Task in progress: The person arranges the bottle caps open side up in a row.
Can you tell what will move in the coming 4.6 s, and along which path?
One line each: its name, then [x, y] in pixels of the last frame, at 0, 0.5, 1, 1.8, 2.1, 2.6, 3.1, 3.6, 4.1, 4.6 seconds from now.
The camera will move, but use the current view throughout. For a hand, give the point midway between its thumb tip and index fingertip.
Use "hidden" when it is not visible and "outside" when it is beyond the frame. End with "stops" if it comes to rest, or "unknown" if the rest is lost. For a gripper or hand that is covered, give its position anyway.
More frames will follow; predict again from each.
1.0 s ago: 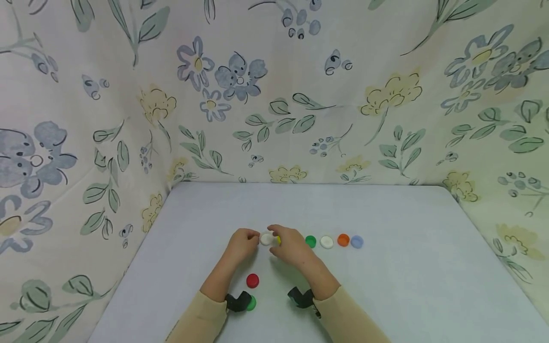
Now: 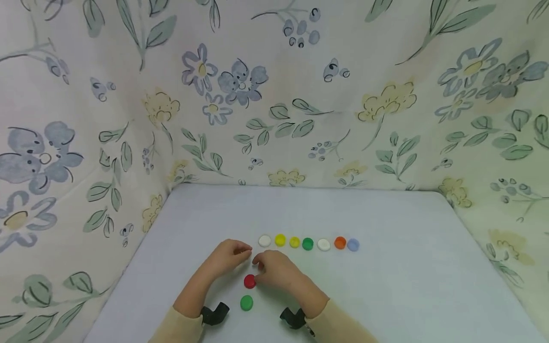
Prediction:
red bottle cap: [250, 281] [249, 282] [249, 281] [250, 279] [251, 275] [252, 265] [250, 258] [251, 250] [250, 249] [252, 243]
left hand: [250, 254] [248, 283] [246, 286] [246, 283] [247, 279] [248, 266] [248, 261] [247, 254] [245, 252] [246, 249]
right hand: [254, 275] [253, 282] [253, 285] [253, 286] [254, 281] [253, 272] [254, 263] [257, 250] [255, 251] [253, 253]

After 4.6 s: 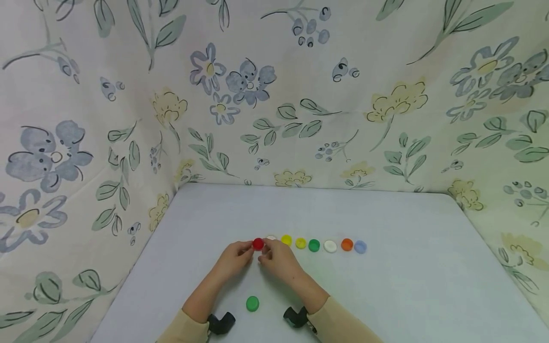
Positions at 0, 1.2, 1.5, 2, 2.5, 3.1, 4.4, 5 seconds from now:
green bottle cap: [252, 303] [252, 303] [252, 303] [252, 303] [252, 303] [250, 299] [253, 268] [252, 250]
left hand: [253, 249] [253, 248] [253, 248] [256, 257] [252, 283] [248, 291] [250, 272] [250, 252]
right hand: [259, 253] [267, 265] [268, 273] [266, 283] [254, 303] [251, 305] [254, 272] [254, 250]

